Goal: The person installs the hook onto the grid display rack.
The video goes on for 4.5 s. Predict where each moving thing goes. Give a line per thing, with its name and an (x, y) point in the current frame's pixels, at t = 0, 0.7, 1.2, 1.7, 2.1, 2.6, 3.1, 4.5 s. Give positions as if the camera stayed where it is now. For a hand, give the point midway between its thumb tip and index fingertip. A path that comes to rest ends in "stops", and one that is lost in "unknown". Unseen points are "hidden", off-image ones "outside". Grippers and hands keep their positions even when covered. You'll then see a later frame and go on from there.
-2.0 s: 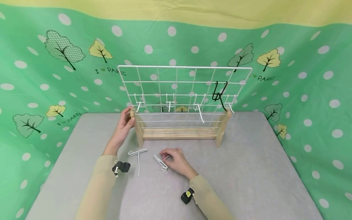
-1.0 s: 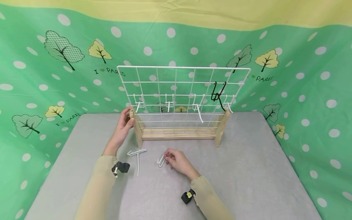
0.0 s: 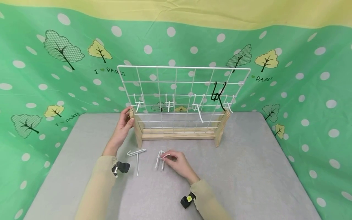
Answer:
white metal hook: (161, 158) (166, 154) (169, 147) (171, 140) (180, 132) (183, 124) (183, 113) (183, 95)
right hand: (160, 160) (164, 154) (168, 147) (171, 140) (180, 132) (183, 124) (181, 114) (180, 97)

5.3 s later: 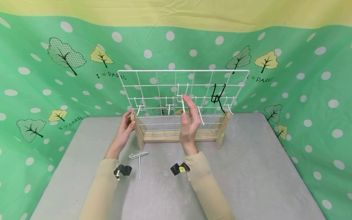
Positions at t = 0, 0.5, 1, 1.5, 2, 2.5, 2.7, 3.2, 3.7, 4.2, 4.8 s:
white metal hook: (139, 159) (139, 159) (139, 159) (139, 159) (139, 159) (139, 159) (139, 159) (139, 159) (138, 159) (141, 158) (147, 151)
right hand: (181, 104) (184, 108) (187, 118) (177, 133) (160, 145) (149, 156) (144, 160) (134, 164) (136, 173) (137, 174) (141, 166)

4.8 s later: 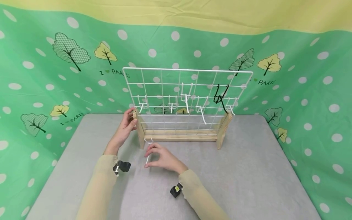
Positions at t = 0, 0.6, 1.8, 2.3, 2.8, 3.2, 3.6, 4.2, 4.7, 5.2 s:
white metal hook: (149, 149) (157, 139) (168, 129) (166, 120) (161, 109) (157, 100) (154, 93) (152, 96) stops
right hand: (142, 163) (151, 156) (163, 146) (161, 135) (154, 122) (149, 112) (146, 103) (144, 107) (144, 107) (150, 118)

